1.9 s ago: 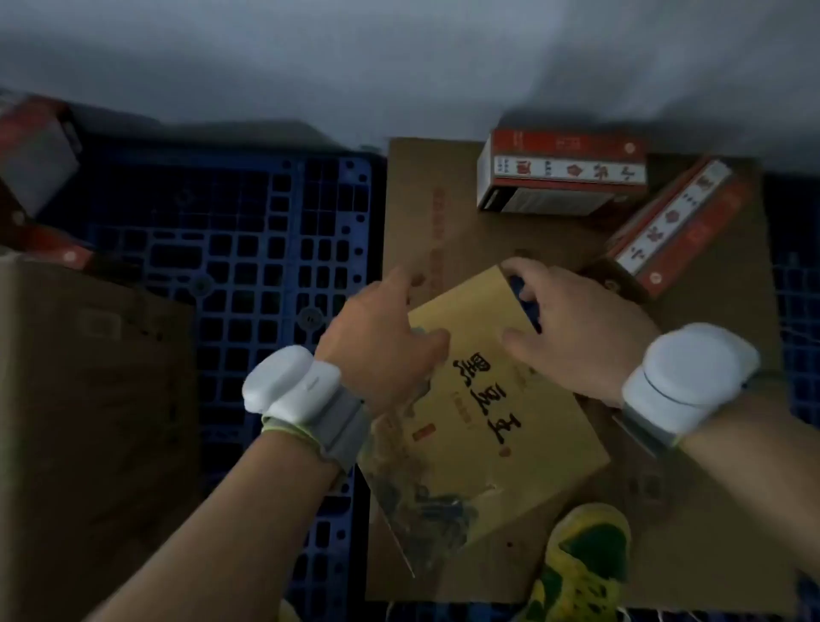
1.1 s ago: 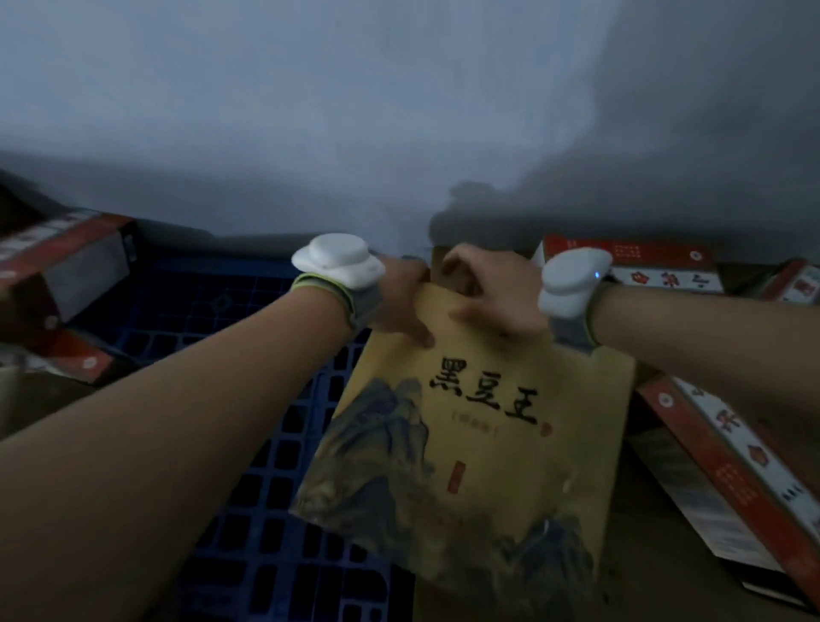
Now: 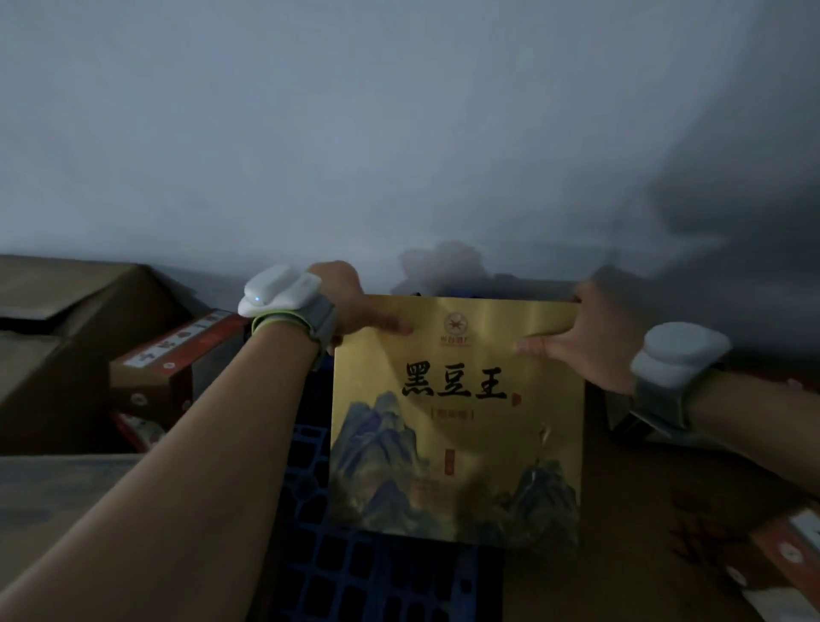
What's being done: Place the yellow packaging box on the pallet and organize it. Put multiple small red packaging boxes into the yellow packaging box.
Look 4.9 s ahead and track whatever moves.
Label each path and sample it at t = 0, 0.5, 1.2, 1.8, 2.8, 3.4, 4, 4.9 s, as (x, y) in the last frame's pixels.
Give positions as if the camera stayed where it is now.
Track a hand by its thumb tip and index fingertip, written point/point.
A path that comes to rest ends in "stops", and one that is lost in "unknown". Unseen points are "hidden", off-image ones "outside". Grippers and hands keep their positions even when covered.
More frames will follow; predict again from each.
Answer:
yellow gift box with blue handles: (455, 417) (408, 316) (399, 334) (397, 335) (416, 354) stops
small red liquor box: (628, 417) (628, 417) (628, 417) (707, 419) (640, 456) (476, 496) (410, 271) (383, 265)
left hand: (416, 335)/(353, 333) (350, 231)/(292, 281) (421, 349)/(393, 271) (514, 321)/(470, 242) (643, 460)/(637, 403) (503, 543)/(509, 436) (429, 306)/(472, 194) (392, 284)/(425, 207)
right hand: (511, 348)/(559, 307) (469, 329)/(515, 324) (481, 359)/(483, 305) (674, 372)/(666, 339) (687, 487)/(650, 395) (548, 543)/(503, 422) (471, 328)/(467, 219) (436, 298)/(426, 223)

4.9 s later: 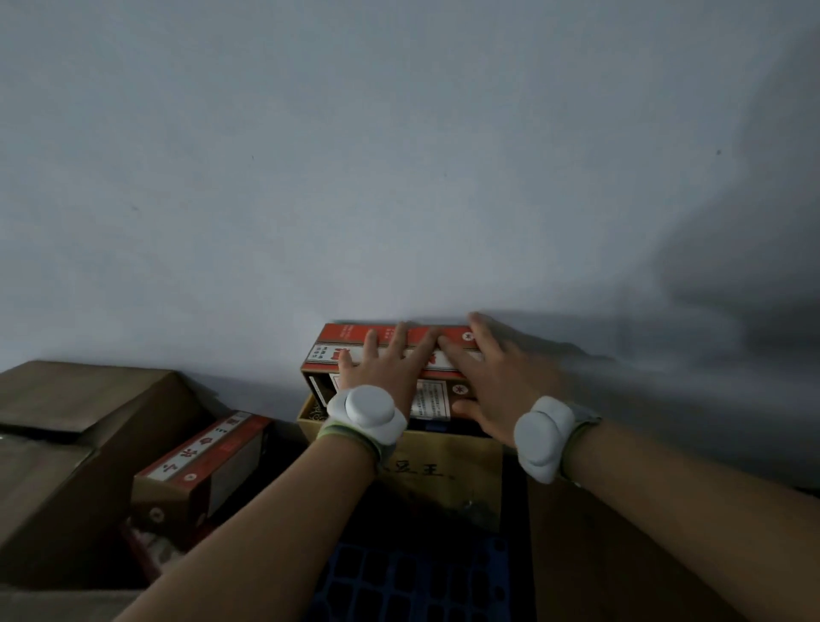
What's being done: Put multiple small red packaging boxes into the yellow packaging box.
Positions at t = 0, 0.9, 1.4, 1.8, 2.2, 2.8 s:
small red liquor box: outside outside outside outside (648, 561) (483, 619)
left hand: (407, 387)/(435, 318) outside/(791, 468) outside outside/(772, 522) (630, 561)/(584, 466) (503, 568)/(543, 443)
right hand: (449, 401)/(437, 331) outside outside outside (625, 489)/(623, 514) (484, 621)/(478, 493)

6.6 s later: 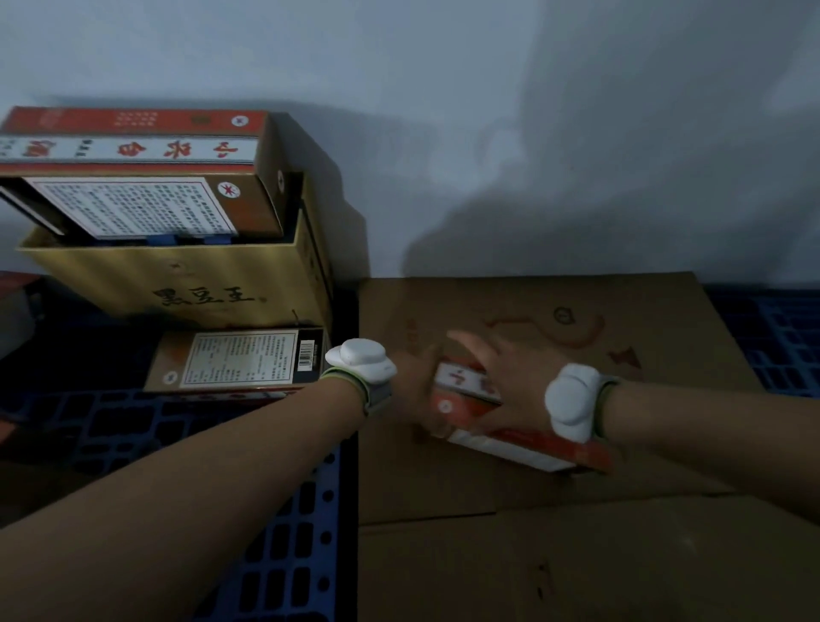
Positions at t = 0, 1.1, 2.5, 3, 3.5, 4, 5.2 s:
small red liquor box: (512, 417) (466, 379) (218, 343) (215, 341) (200, 339) (211, 339) (211, 339)
left hand: (442, 419)/(440, 348) (455, 433)/(434, 357) unknown
right hand: (467, 429)/(454, 324) (500, 378)/(436, 319) (293, 377)/(256, 314) (263, 371)/(231, 323) (204, 377)/(203, 315) outside outside

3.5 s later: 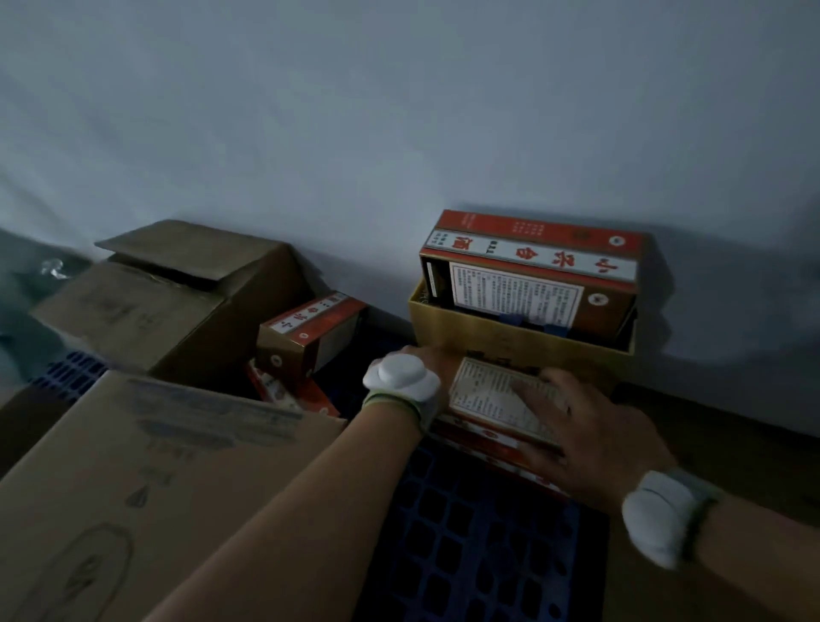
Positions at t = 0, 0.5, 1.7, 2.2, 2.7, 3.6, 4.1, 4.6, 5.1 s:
small red liquor box: (311, 333) (311, 333) (311, 333) (311, 333) (311, 333) (313, 328) (272, 320) (315, 345) (363, 363)
large printed carton: (154, 494) (34, 601) outside outside outside outside hidden hidden hidden
left hand: (455, 368)/(449, 376) (343, 510)/(324, 437) unknown
right hand: (520, 449)/(518, 388) (446, 571)/(433, 476) outside/(159, 560) (236, 411)/(279, 417) (318, 389)/(350, 402) (307, 399)/(337, 361) (314, 360)/(331, 279) (359, 378)/(371, 290) (427, 408)/(460, 298)

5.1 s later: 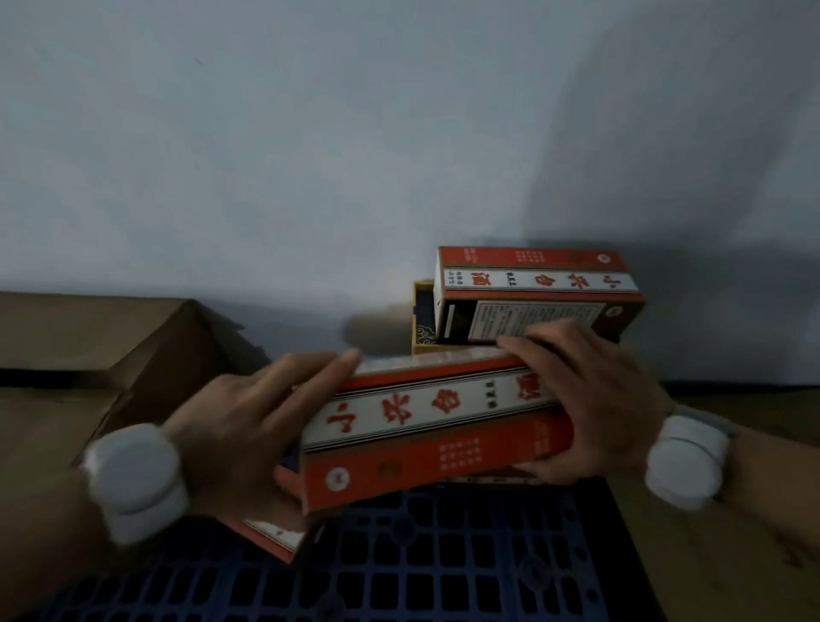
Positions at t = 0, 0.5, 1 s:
small red liquor box: (436, 430) (516, 388) (519, 391)
left hand: (344, 504)/(352, 336) (443, 439)/(469, 378) (388, 392)/(382, 341)
right hand: (509, 456)/(509, 333) (568, 442)/(565, 373) (459, 433)/(450, 372)

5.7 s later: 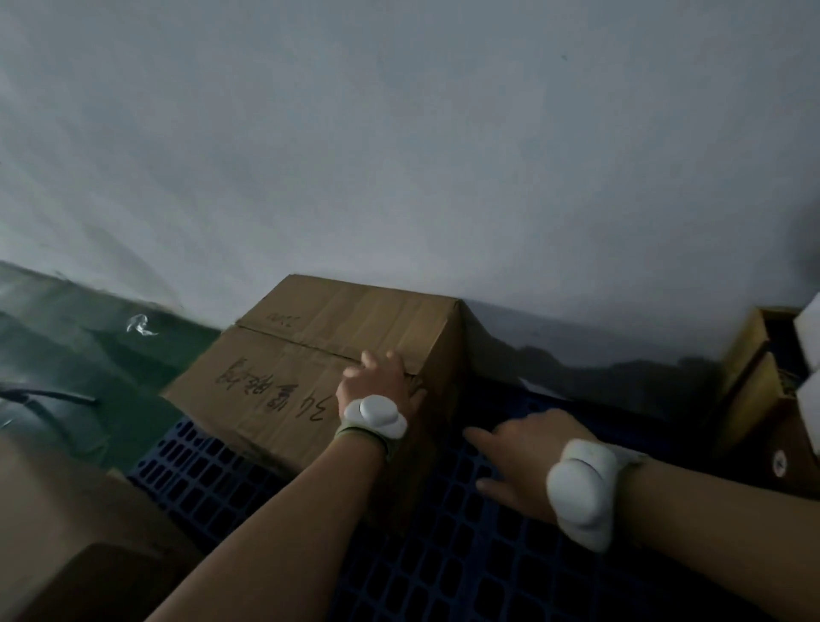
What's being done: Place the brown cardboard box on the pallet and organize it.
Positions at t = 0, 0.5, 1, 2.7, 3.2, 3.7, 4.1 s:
brown cardboard box with handwriting: (327, 372) (327, 379) (323, 379) (565, 451) (552, 448) stops
right hand: (478, 481)/(469, 429) (401, 383)/(421, 373) (417, 363)/(428, 360) unknown

